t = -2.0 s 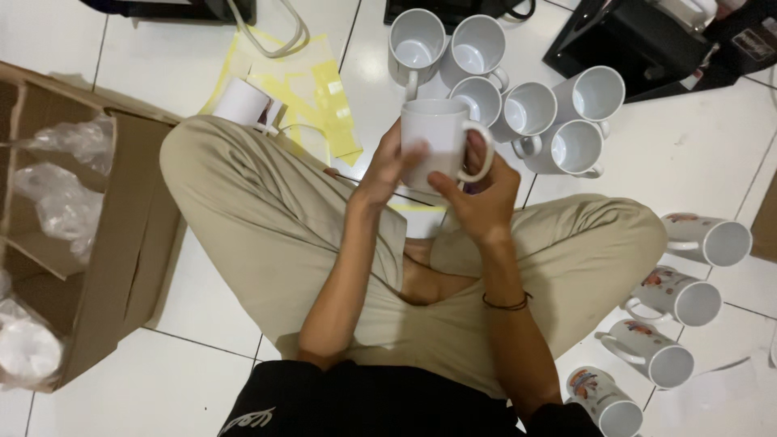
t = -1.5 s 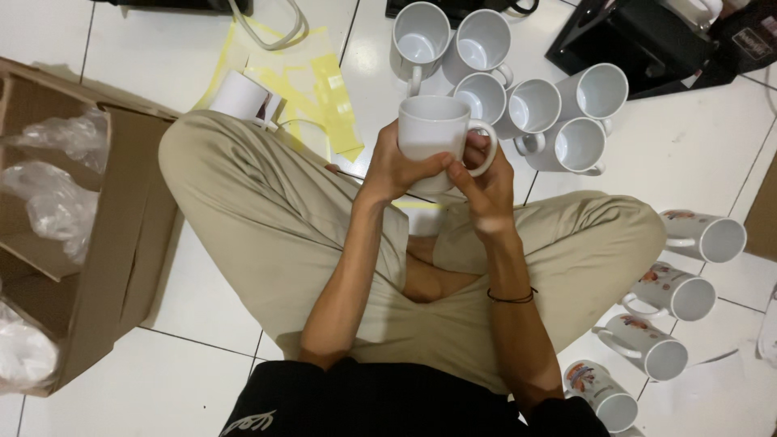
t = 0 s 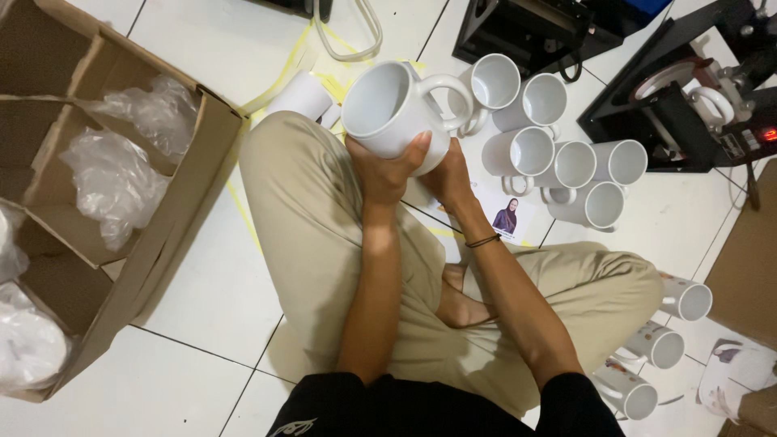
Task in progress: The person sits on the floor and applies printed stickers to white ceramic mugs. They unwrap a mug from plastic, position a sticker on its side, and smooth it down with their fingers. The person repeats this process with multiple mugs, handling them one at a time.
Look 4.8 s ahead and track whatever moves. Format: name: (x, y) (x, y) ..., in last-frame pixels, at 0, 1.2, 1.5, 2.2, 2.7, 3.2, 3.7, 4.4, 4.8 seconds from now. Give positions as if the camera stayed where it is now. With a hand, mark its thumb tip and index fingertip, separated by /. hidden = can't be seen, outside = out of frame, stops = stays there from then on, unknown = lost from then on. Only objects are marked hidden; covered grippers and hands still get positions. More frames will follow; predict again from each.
white ceramic mug with paper wrap: (391, 112) (406, 114) (412, 112) (417, 113) (421, 118) (412, 121) (348, 129) stops
left hand: (441, 138)/(373, 113) (454, 129)/(391, 113) (457, 129)/(395, 108) (448, 132)/(399, 102) (452, 137)/(396, 106) (447, 142)/(383, 106) (382, 153)/(331, 119) (391, 157)/(340, 124) (393, 149)/(334, 111)
right hand: (411, 162)/(419, 153) (459, 140)/(486, 111) (455, 132)/(488, 101) (441, 146)/(489, 87) (454, 135)/(490, 94) (456, 120)/(482, 86) (407, 150)/(403, 128) (402, 113)/(404, 75) (398, 99)/(405, 81)

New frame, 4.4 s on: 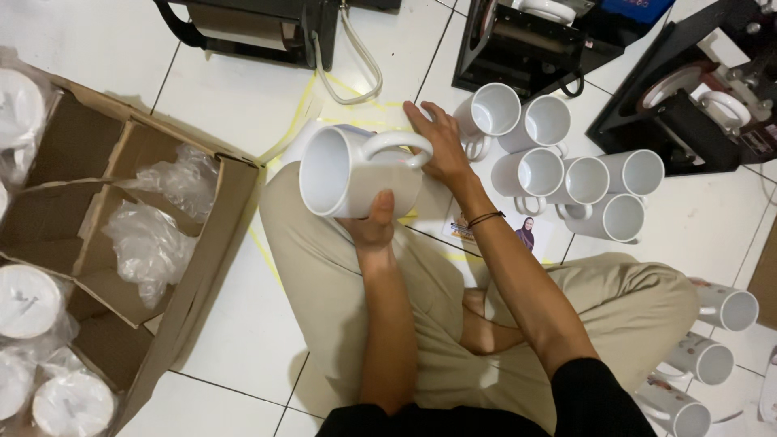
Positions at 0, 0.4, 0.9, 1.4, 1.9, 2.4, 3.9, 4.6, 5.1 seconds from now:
white ceramic mug with paper wrap: (358, 172) (357, 172) (359, 174) (361, 171) (360, 169) (360, 166) (515, 382) (528, 379) (539, 303)
left hand: (397, 195)/(346, 170) (397, 190)/(338, 159) (388, 193)/(336, 155) (389, 192)/(340, 157) (392, 190)/(333, 154) (391, 187)/(336, 165) outside/(519, 310) (520, 384)/(539, 314) (554, 363)/(567, 247)
right hand: (405, 148)/(404, 112) (400, 136)/(405, 118) (399, 129)/(403, 126) (399, 145)/(406, 119) (406, 120)/(409, 112) (454, 109)/(469, 104) (552, 330)/(553, 315) (572, 341)/(560, 322) (693, 384)/(627, 331)

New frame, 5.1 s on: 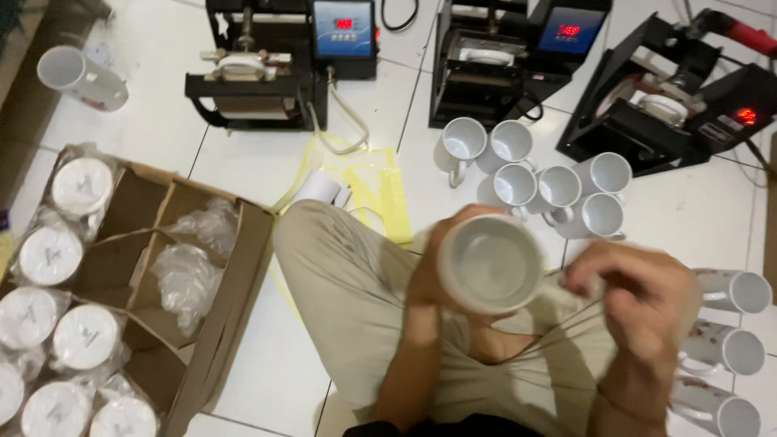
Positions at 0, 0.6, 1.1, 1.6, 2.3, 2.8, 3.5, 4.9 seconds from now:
white ceramic mug with paper wrap: (488, 265) (532, 253) (480, 211) (507, 207) (481, 200) stops
white ceramic mug: (85, 336) (85, 336) (85, 336) (85, 336) (85, 336) (85, 336) (85, 336) (245, 280)
printed sticker sheet: (498, 243) (498, 243) (498, 243) (498, 243) (482, 254) (484, 262) stops
clear plastic mug wrapper: (95, 352) (95, 352) (95, 352) (95, 352) (95, 352) (95, 352) (95, 352) (206, 257)
left hand: (516, 318)/(512, 224) (535, 306)/(543, 225) (476, 254)/(462, 190) (462, 268)/(464, 214) (449, 285)/(461, 243) (471, 285)/(453, 255) (131, 297)/(112, 288) (222, 313)/(241, 298)
right hand: (613, 305)/(576, 287) (576, 282)/(575, 310) (513, 245)/(503, 258) (534, 245)/(522, 257) (494, 228)/(486, 245) (489, 228)/(485, 233) (212, 294)/(195, 290) (208, 286)/(228, 286)

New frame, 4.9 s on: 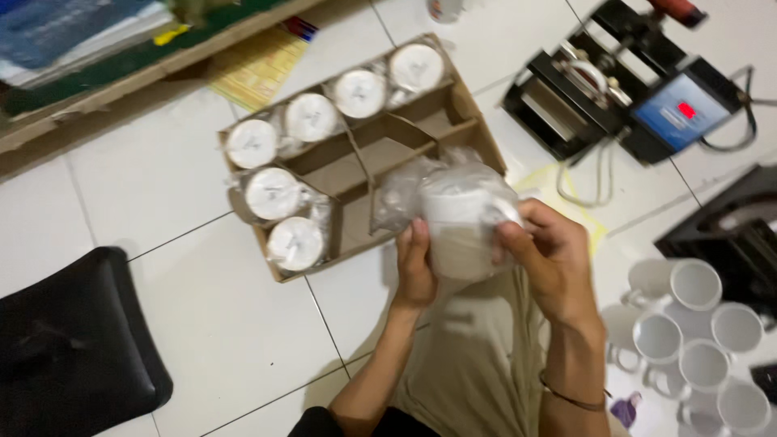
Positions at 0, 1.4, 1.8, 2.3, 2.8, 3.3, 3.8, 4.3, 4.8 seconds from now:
white ceramic mug: (464, 231) (601, 341) outside outside outside outside outside outside outside
printed sticker sheet: (622, 408) (622, 408) (622, 408) (612, 380) (607, 381) (612, 382) (623, 385) (620, 389) (635, 421)
clear plastic mug wrapper: (461, 192) (407, 180) (345, 165) stops
left hand: (415, 232)/(433, 235) (428, 203)/(411, 220) (582, 330)/(579, 320) (549, 375)/(584, 345) (549, 372)/(581, 349) (549, 364)/(587, 349) (561, 373)/(603, 356) (599, 390)/(600, 379) (633, 435)/(632, 418)
right hand: (501, 230)/(498, 239) (662, 416)/(665, 417) outside outside outside outside outside outside outside

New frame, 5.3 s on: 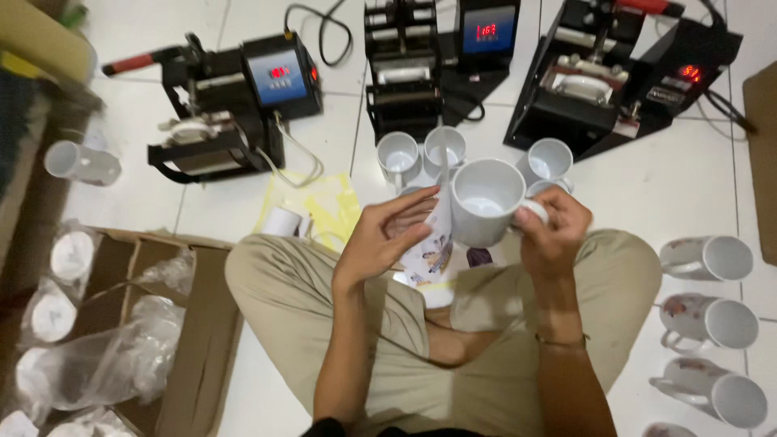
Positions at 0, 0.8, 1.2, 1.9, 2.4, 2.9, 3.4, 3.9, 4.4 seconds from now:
white ceramic mug: (486, 200) (453, 218) (454, 218) (447, 222) (443, 226) (436, 228) (424, 229) stops
printed sticker sheet: (431, 237) (463, 252) (458, 246) (446, 231) (441, 230) (436, 232) (420, 236) (426, 229) (425, 232)
left hand: (435, 229)/(439, 194) (456, 222)/(434, 183) (435, 217)/(435, 201) (466, 243)/(437, 203) (467, 239)/(434, 214) (458, 237)/(435, 214) (437, 229)/(432, 217) (445, 219)/(435, 220) (437, 226)/(430, 226)
right hand: (519, 213)/(530, 218) (487, 219)/(486, 224) (488, 216)/(490, 222) (481, 217)/(485, 226) (478, 219)/(480, 227) (471, 219)/(474, 220) (439, 243)/(451, 211) (442, 249)/(449, 227) (442, 245)/(450, 220)

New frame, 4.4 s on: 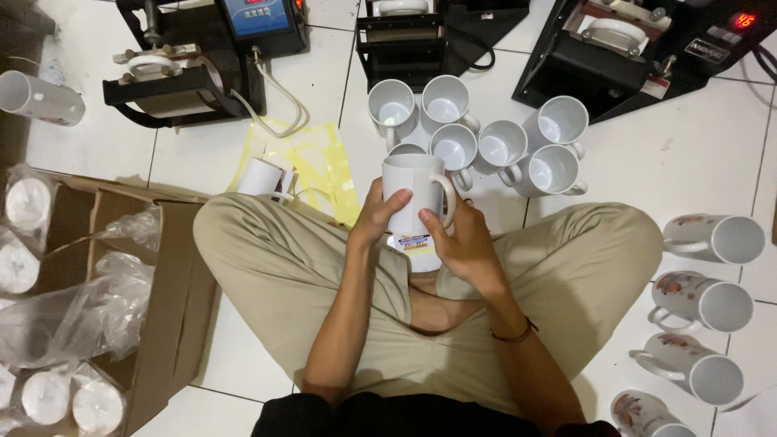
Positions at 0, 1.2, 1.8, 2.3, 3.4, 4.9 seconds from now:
left hand: (422, 194)/(416, 192) (419, 205)/(414, 175) (421, 219)/(418, 182) (429, 199)/(420, 191) (435, 206)/(420, 170) (411, 209)/(407, 172)
right hand: (424, 216)/(437, 188) (419, 230)/(450, 192) (421, 232)/(448, 190) (437, 221)/(444, 194) (433, 228)/(448, 185) (424, 227)/(447, 192)

